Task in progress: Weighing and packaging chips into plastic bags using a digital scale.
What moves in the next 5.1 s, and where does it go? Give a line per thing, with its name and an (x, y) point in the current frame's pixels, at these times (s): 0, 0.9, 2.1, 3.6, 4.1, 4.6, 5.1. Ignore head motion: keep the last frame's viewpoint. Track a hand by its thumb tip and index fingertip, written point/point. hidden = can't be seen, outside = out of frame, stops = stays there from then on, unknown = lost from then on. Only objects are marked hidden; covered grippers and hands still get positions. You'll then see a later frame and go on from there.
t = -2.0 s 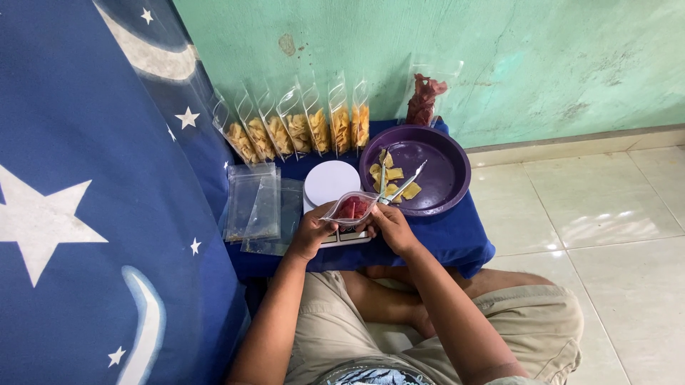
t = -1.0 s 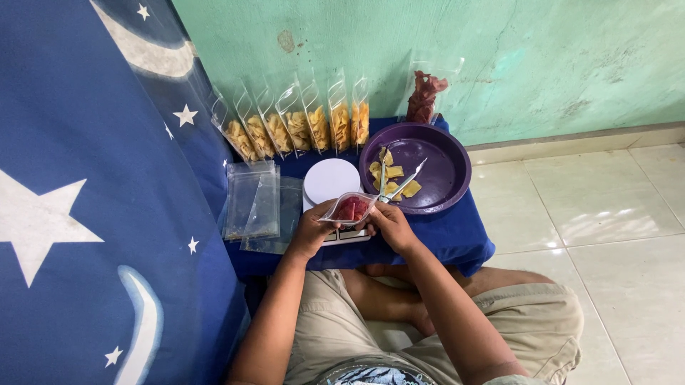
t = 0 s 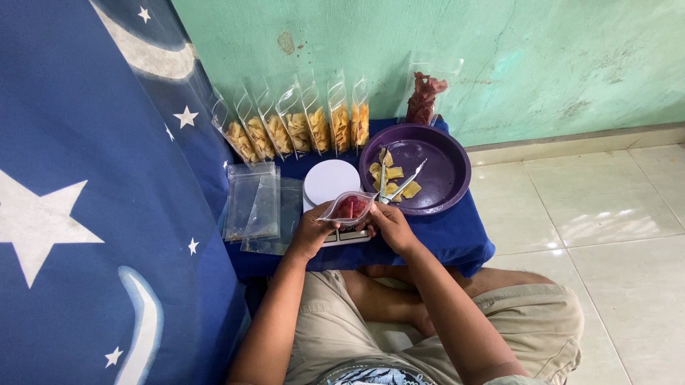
clear zip bag of dark red chips: (350, 209) (350, 209) (352, 206) (356, 197) (359, 191) (351, 188) (349, 191)
left hand: (343, 226)/(347, 206) (344, 226)/(349, 206) (348, 230)/(349, 204) (350, 228)/(347, 217) (351, 227)/(344, 224) (344, 214)/(345, 210) (350, 223)/(348, 210)
right hand: (369, 201)/(364, 219) (368, 202)/(363, 217) (372, 201)/(362, 214) (356, 230)/(359, 218) (357, 228)/(360, 220) (369, 213)/(358, 215) (365, 221)/(355, 211)

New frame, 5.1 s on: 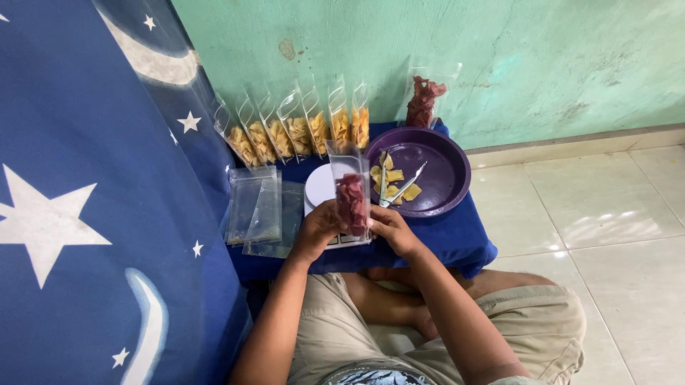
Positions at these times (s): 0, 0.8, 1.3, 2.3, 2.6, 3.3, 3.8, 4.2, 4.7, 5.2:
left hand: (351, 225)/(349, 212) (352, 242)/(350, 204) (342, 224)/(348, 202) (344, 218)/(345, 209) (344, 218)/(344, 211) (348, 225)/(343, 205) (346, 225)/(341, 208) (350, 228)/(338, 222) (347, 227)/(339, 215) (351, 231)/(341, 217)
right hand: (366, 223)/(356, 213) (356, 233)/(355, 202) (355, 229)/(354, 211) (356, 227)/(363, 219) (355, 227)/(361, 221) (355, 230)/(358, 220) stops

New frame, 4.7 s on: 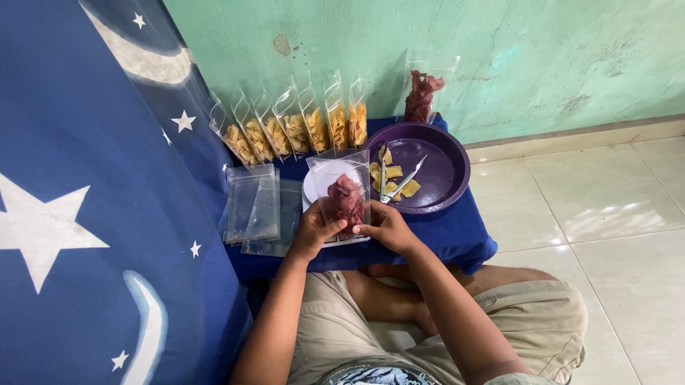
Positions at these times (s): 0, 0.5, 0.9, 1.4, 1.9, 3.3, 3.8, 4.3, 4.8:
clear zip bag of dark red chips: (344, 196) (344, 197) (345, 197) (345, 197) (346, 196) (358, 208) (373, 197) (374, 201) (373, 192)
left hand: (346, 225)/(337, 212) (349, 228)/(339, 214) (351, 227)/(339, 215) (351, 224)/(337, 219) (348, 223)/(333, 221) (364, 227)/(350, 198) (375, 215)/(362, 184) (378, 209)/(368, 178) (373, 202)/(359, 167)
right hand: (353, 231)/(357, 216) (355, 230)/(358, 217) (355, 229)/(359, 218) (355, 228)/(359, 218) (356, 228)/(360, 218) (357, 233)/(364, 220) (373, 224)/(383, 184) (377, 202)/(379, 173) (378, 195)/(379, 167)

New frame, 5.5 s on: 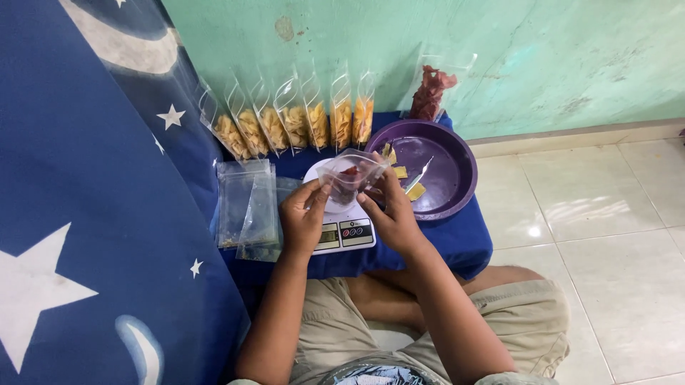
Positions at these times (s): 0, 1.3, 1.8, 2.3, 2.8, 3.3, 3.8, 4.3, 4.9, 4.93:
left hand: (327, 188)/(329, 182) (364, 269)/(328, 219) (347, 201)/(320, 165) (345, 191)/(332, 174) (342, 204)/(306, 165) (335, 212)/(311, 178) (337, 212)/(320, 182) (337, 213)/(321, 184) (337, 211)/(324, 195) (339, 211)/(324, 194)
right hand: (358, 196)/(372, 155) (383, 255)/(385, 194) (348, 218)/(371, 173) (344, 219)/(367, 175) (343, 228)/(371, 179) (342, 231)/(369, 181) (342, 229)/(368, 181) (342, 229)/(368, 181) (342, 230)/(362, 183) (342, 230)/(361, 184)

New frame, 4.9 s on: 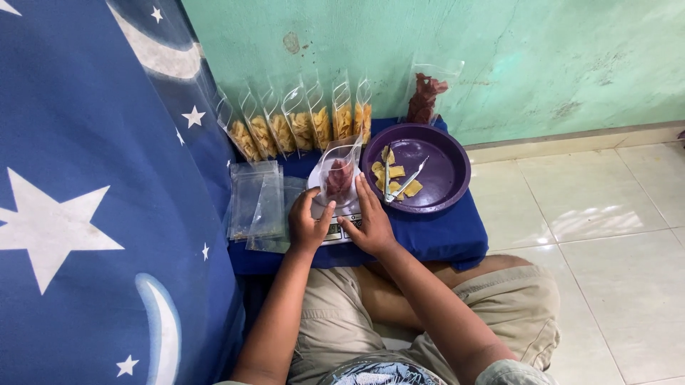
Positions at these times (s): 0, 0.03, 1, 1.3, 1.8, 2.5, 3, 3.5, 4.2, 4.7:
clear zip bag of dark red chips: (339, 175) (340, 175) (327, 175) (329, 176) (329, 174) (326, 172) (359, 186) (370, 183) (373, 195) (374, 200)
left hand: (334, 204)/(322, 190) (336, 205)/(322, 188) (335, 202)/(321, 191) (336, 202)/(321, 192) (338, 202)/(319, 192) (349, 201)/(296, 157) (369, 200)/(348, 174) (384, 227)/(364, 179) (376, 206)/(363, 172) (377, 208)/(361, 170)
right hand: (338, 221)/(356, 178) (338, 221)/(356, 178) (408, 216)/(407, 197) (411, 218)/(410, 203) (418, 224)/(417, 211) (333, 213)/(359, 153) (344, 219)/(362, 150) (363, 217)/(373, 162) (373, 211)/(376, 170) (370, 210)/(373, 173)

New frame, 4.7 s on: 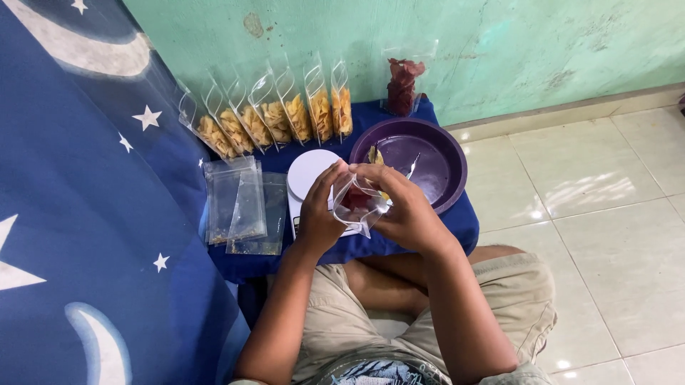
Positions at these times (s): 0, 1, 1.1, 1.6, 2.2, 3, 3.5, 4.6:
clear zip bag of dark red chips: (359, 202) (359, 211) (359, 211) (360, 195) (364, 170) (376, 168) (350, 194) (352, 201)
left hand: (364, 206)/(344, 166) (370, 213)/(348, 171) (371, 212)/(347, 170) (363, 224)/(344, 170) (362, 212)/(328, 168) (326, 186)/(327, 177) (308, 176)/(325, 173) (315, 179)/(314, 168)
right hand: (354, 215)/(355, 175) (349, 218)/(352, 170) (346, 218)/(351, 169) (348, 221)/(357, 161) (370, 184)/(389, 133) (385, 174)/(395, 142) (344, 213)/(349, 174) (353, 222)/(351, 179)

